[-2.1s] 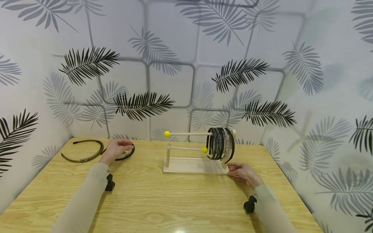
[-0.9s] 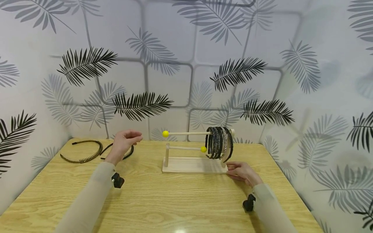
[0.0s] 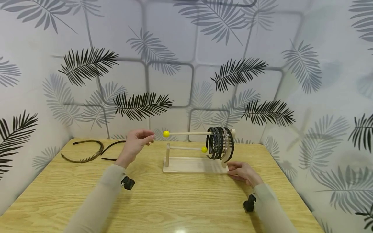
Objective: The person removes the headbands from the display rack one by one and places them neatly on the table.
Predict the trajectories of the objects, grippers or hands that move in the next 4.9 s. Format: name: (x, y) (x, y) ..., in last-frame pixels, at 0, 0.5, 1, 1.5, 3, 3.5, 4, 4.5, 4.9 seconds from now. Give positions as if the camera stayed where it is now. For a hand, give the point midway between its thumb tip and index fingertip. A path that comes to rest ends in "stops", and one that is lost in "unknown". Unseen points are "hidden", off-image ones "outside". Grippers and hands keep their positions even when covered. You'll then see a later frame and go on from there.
left hand: (159, 133) (163, 134) (171, 135) (178, 138) (198, 145) (205, 146) (212, 148) stops

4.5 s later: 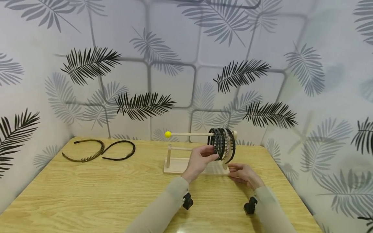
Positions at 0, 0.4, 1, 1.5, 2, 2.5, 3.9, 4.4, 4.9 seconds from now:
black toothed headband: (212, 142) (211, 142) (207, 142) (201, 142) (197, 143) (190, 142) (173, 142) (171, 142) (168, 140)
left hand: (215, 148) (215, 148) (210, 147) (204, 147) (201, 146) (194, 146) (176, 143) (172, 142) (170, 140)

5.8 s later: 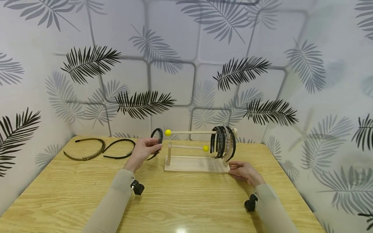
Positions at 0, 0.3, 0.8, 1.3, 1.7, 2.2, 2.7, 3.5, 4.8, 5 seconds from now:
black toothed headband: (156, 142) (155, 145) (155, 144) (154, 147) (154, 147) (153, 150) stops
left hand: (165, 140) (164, 143) (165, 144) (164, 145) (165, 145) (163, 144) (163, 144) (165, 142) (182, 144) (185, 144)

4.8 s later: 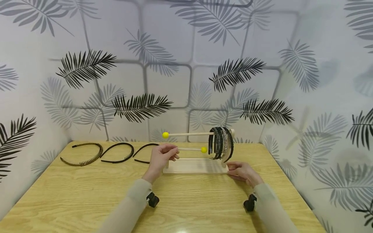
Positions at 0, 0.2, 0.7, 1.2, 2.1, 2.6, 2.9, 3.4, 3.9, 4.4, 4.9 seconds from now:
dark comb-toothed headband: (214, 142) (214, 142) (214, 142) (214, 142) (214, 142) (215, 142) (215, 142) (211, 141) (207, 140) (202, 141) (193, 141)
left hand: (179, 145) (182, 145) (190, 147) (196, 147) (212, 147) (215, 145) (218, 144) (214, 145) (209, 144) (203, 144) (195, 144)

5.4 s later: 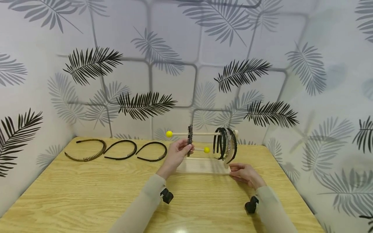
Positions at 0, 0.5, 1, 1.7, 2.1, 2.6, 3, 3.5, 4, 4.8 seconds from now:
dark comb-toothed headband: (190, 140) (183, 139) (176, 139) (171, 140) (170, 140) (169, 139) (169, 139) (166, 138) (157, 137) (139, 146)
left hand: (193, 141) (186, 139) (178, 137) (172, 137) (171, 137) (168, 136) (167, 134) (166, 134) (162, 138) (148, 148)

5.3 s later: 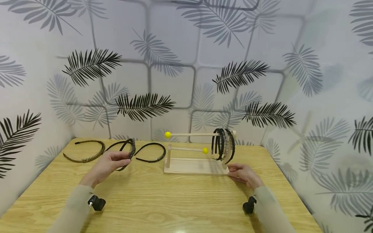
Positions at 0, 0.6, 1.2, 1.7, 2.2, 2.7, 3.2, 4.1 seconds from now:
dark comb-toothed headband: (126, 153) (113, 161) (97, 168) (89, 171) (82, 177) (79, 178) (78, 178) (72, 176)
left hand: (137, 154) (124, 163) (111, 169) (101, 173) (93, 182) (90, 181) (90, 181) (84, 178)

